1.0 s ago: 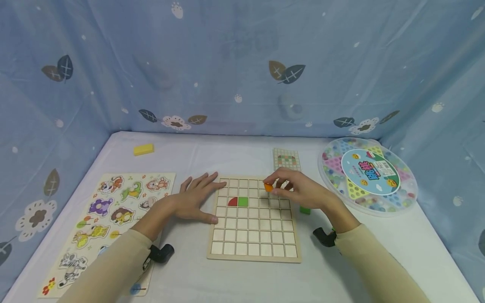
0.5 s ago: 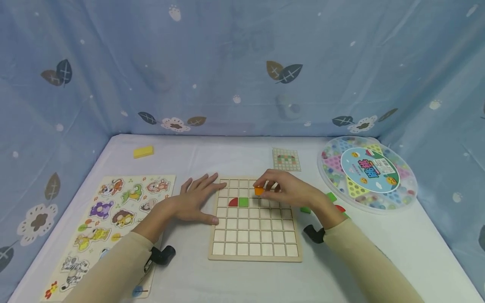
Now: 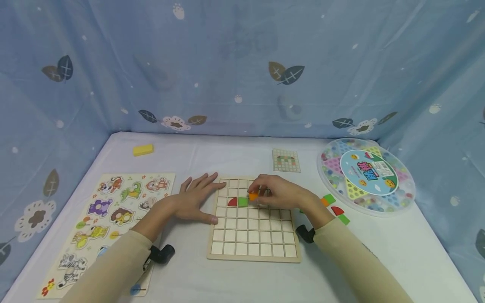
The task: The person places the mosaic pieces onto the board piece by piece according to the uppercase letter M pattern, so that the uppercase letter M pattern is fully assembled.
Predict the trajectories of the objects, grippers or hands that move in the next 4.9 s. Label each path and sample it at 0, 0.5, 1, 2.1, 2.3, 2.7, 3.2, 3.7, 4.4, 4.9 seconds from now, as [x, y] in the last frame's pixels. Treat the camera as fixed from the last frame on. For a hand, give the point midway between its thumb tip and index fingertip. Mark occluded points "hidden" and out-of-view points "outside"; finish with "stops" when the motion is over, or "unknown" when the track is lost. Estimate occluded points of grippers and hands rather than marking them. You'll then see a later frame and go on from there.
right hand: [252, 199] [252, 202] [253, 201] [268, 201] [273, 202] [281, 203] [293, 206] [300, 210] [304, 208] [304, 204]

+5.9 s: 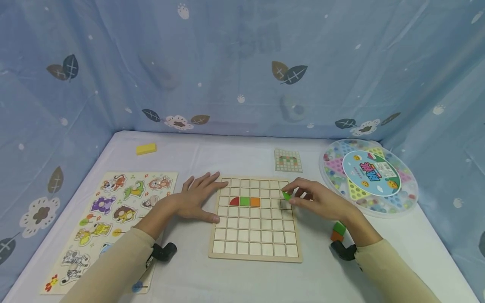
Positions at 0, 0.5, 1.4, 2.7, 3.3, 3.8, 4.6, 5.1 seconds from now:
green square tile: [286, 195] [277, 195] [266, 198] [264, 203] stops
right hand: [289, 199] [280, 198] [266, 200] [264, 204] [265, 205] [277, 200] [301, 202] [316, 206]

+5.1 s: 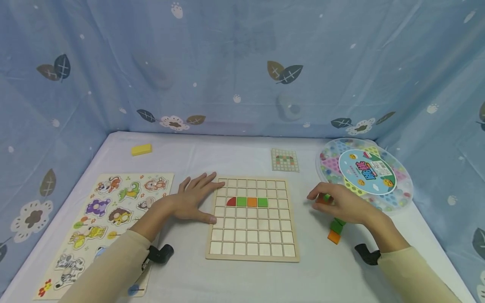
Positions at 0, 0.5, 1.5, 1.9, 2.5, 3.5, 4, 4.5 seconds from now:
red quarter-circle tile: hidden hidden [331, 208] [331, 208] [324, 203] [299, 198] [284, 196] [275, 196]
right hand: [313, 206] [327, 208] [332, 212] [331, 212] [327, 206] [303, 201] [286, 199] [277, 200]

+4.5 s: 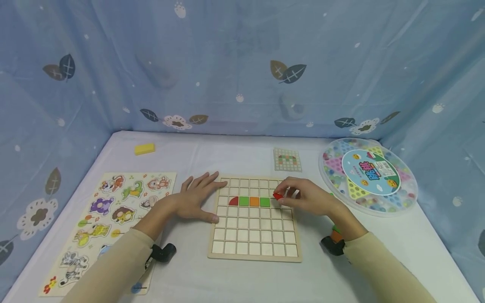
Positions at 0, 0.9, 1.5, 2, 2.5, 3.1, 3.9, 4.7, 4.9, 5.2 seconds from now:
right hand: [279, 200] [275, 204] [275, 204] [278, 205] [277, 205] [278, 205] [299, 204] [323, 208] [330, 211] [336, 216]

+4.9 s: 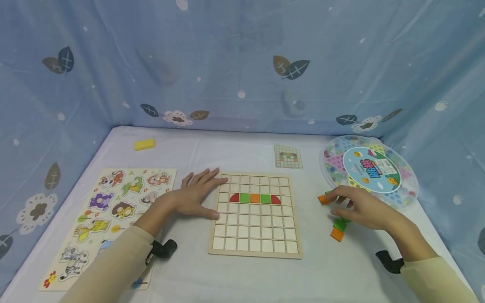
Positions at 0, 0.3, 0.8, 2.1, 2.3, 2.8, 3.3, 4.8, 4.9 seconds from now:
green square tile: [345, 219] [345, 219] [346, 216] [332, 196] [326, 193] [310, 189] [291, 182] [248, 193] [246, 193]
right hand: [331, 208] [337, 213] [346, 219] [334, 198] [330, 195] [311, 191] [292, 186] [247, 196] [245, 196]

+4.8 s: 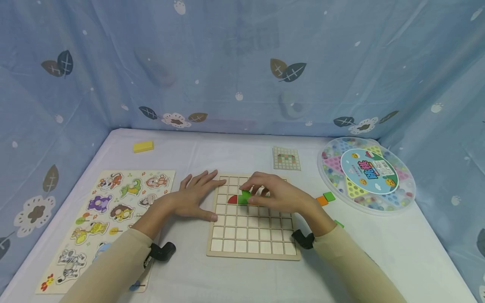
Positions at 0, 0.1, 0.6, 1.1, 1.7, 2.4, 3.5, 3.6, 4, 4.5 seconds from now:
green square tile: [246, 194] [244, 195] [236, 199] [234, 203] [232, 208] stops
right hand: [245, 197] [243, 197] [234, 201] [232, 206] [229, 210] [230, 210] [257, 207] [262, 207] [279, 208] [299, 204]

